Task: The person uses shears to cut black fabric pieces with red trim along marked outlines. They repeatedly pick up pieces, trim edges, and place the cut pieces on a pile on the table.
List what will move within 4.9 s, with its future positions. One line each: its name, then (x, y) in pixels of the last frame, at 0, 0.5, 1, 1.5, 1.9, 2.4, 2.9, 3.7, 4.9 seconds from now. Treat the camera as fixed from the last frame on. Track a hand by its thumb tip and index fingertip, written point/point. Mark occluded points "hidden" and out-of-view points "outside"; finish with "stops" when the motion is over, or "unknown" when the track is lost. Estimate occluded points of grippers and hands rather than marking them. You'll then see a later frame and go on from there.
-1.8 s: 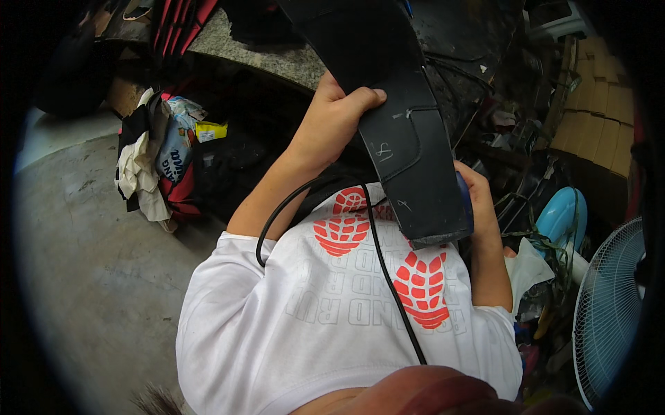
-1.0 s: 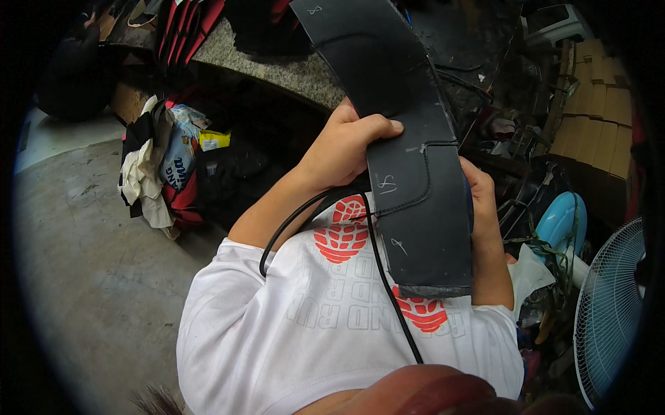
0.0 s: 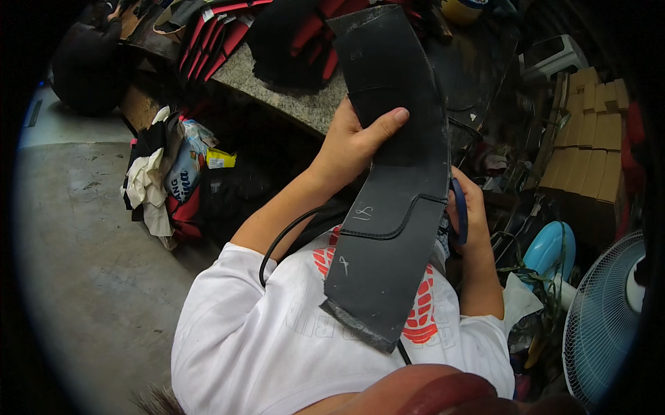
blue-handled shears: (453, 176) (450, 172) (455, 164) (458, 149) (481, 97) (482, 102) (484, 107) (486, 113) (512, 148)
black fabric piece with red trim: (408, 162) (404, 157) (408, 168) (412, 175) (293, 92) outside outside outside hidden
left hand: (404, 111)/(398, 93) (392, 102)/(387, 82) (407, 115)/(409, 101) (411, 121)/(416, 106) (245, 47)/(245, 40) (406, 1)/outside outside outside outside
right hand: (437, 186)/(435, 189) (433, 184)/(431, 188) (434, 163)/(424, 160) (431, 134)/(425, 121) (469, 108)/(461, 115) (472, 111)/(461, 115) (471, 117)/(463, 117) (464, 123)/(462, 123) (498, 150)/(493, 152)

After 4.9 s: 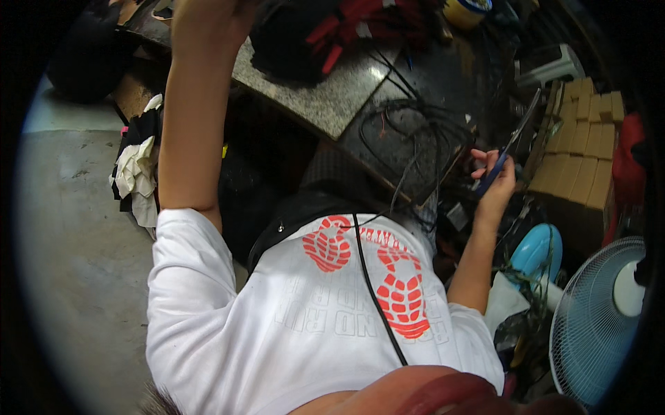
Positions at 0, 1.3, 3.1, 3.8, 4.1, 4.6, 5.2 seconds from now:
blue-handled shears: (505, 151) (438, 195) (438, 199) (440, 199) (446, 212) (443, 187) (445, 195)
black fabric piece with red trim: hidden (396, 63) (390, 48) (390, 42) (395, 49) (389, 61) (379, 81)
left hand: outside (410, 127)/(385, 84) (418, 144)/(416, 117) (419, 154)/(414, 126) (412, 153)/(413, 127) (377, 84)/(377, 69) (383, 109)/(386, 103)
right hand: (491, 152)/(486, 153) (429, 214)/(417, 205) (427, 208)/(423, 215) (422, 199)/(424, 200) (424, 193)/(427, 192) (427, 204)/(426, 206) (435, 202)/(422, 199)

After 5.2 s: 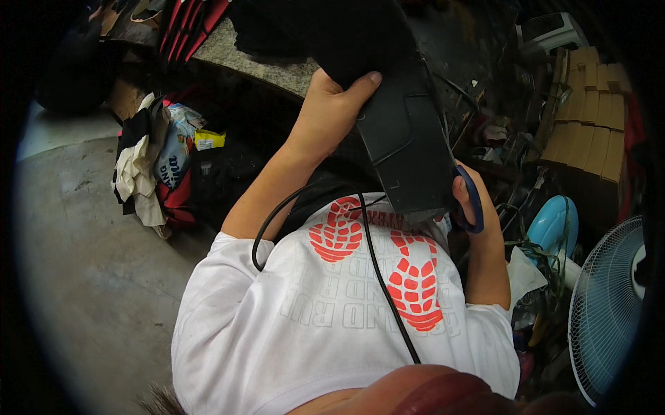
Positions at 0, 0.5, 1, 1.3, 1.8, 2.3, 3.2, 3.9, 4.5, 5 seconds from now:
blue-handled shears: (456, 166) (449, 165) (447, 171) (445, 175) (455, 183) (452, 179) (454, 144) (451, 110) (437, 82) (475, 63)
black fabric piece with red trim: (372, 47) (371, 60) (368, 81) (366, 76) (386, 98) (392, 118) (403, 136) (411, 156) (398, 141) outside
left hand: (379, 76)/(382, 70) (376, 90)/(381, 86) (361, 74)/(356, 63) (363, 71)/(358, 61) (384, 90)/(377, 79) (394, 110)/(388, 93) (405, 95)/(398, 74) (410, 111)/(409, 85) (385, 94)/(387, 73) unknown
right hand: (445, 174)/(431, 171) (442, 175)/(430, 179) (433, 177)/(420, 175) (429, 188)/(422, 175) (434, 180)/(427, 178) (439, 186)/(432, 183) (438, 153)/(430, 154) (437, 122)/(431, 99) (433, 86)/(417, 97) (466, 70)/(453, 76)

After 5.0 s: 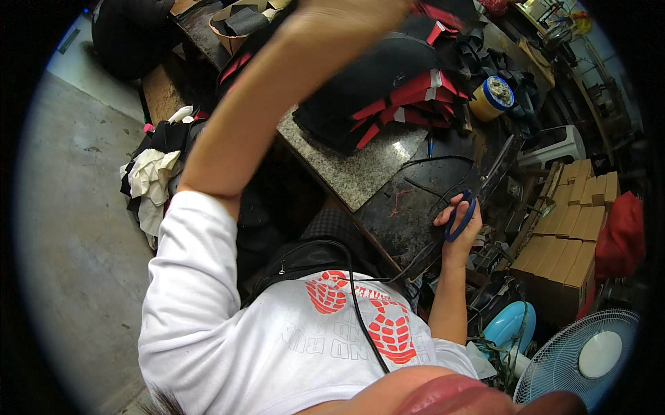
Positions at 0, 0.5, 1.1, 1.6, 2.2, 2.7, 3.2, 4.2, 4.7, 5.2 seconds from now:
blue-handled shears: (475, 194) (477, 195) (481, 203) (482, 205) (479, 205) (475, 211) (455, 231) (417, 265) stops
black fabric piece with red trim: (405, 16) (396, 52) (396, 52) (396, 52) (396, 52) (396, 52) hidden hidden hidden hidden
black fabric piece with red trim: hidden hidden (424, 28) (431, 31) (423, 51) (408, 92) (403, 122) (385, 120) (395, 118) (392, 114)
left hand: (403, 8)/outside (502, 68)/(459, 43) (431, 32)/(421, 1) (427, 53)/(430, 21) outside (373, 119)/(429, 128) (401, 203)/(406, 173) (404, 199)/(404, 180) (408, 221)/(409, 209) (406, 221)/(407, 210)
right hand: (467, 199)/(454, 200) (467, 204)/(456, 201) (470, 214)/(457, 208) (468, 215)/(455, 209) (468, 210)/(456, 205) (452, 229)/(445, 205) (410, 248)/(423, 236) (405, 282)/(404, 281) (407, 275)/(406, 271) (407, 278)/(405, 278)

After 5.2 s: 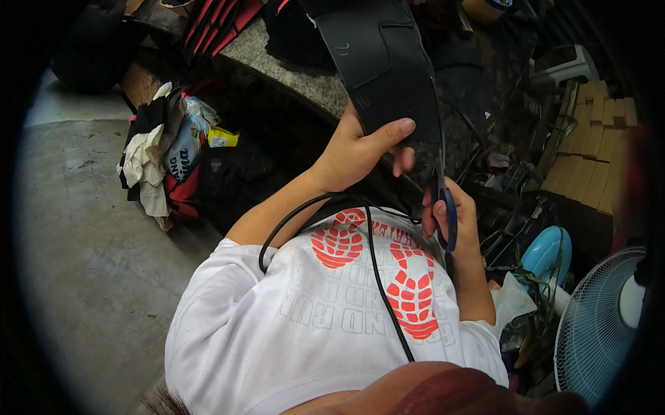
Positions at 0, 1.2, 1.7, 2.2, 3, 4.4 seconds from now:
blue-handled shears: (439, 178) (448, 176) (453, 181) (454, 180) (455, 190) (449, 175)
black fabric piece with red trim: (366, 12) (378, 52) (376, 62) (379, 74) (370, 83) (393, 110)
left hand: (413, 127)/(412, 117) (381, 87)/(367, 52) (381, 91)/(360, 49) (386, 112)/(368, 70) (367, 75)/(364, 61) (392, 101)/(387, 80)
right hand: (429, 199)/(427, 201) (453, 200)/(437, 206) (458, 192)/(426, 198) (456, 186)/(427, 196) (426, 197)/(421, 180) (437, 185)/(427, 181)

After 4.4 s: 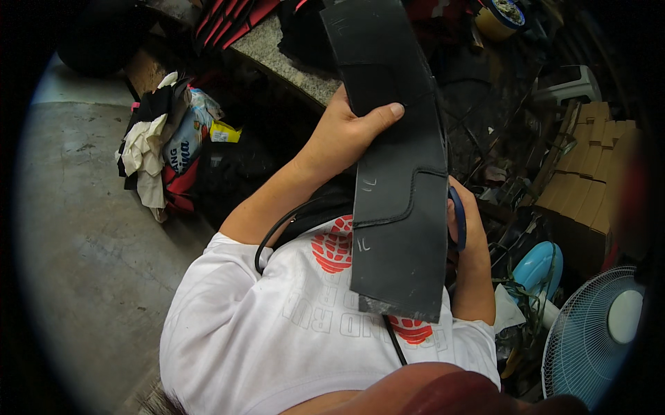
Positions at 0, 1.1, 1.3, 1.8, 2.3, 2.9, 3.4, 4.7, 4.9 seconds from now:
blue-handled shears: (451, 187) (456, 178) (459, 176) (465, 167) (464, 138) (488, 121) (493, 124) (495, 138) (493, 137)
black fabric piece with red trim: (401, 119) (411, 155) (413, 165) (418, 185) (416, 185) outside outside stops
left hand: (403, 111)/(398, 89) (414, 111)/(408, 87) (420, 117)/(414, 95) (430, 138)/(427, 117) (422, 128)/(419, 106) outside outside outside outside
right hand: (439, 196)/(429, 191) (444, 188)/(427, 183) (448, 183)/(425, 175) (456, 160)/(431, 152) (466, 141)/(439, 142) (480, 132)/(463, 128) (483, 137)/(464, 130) (483, 154)/(464, 141) (480, 154)/(462, 141)

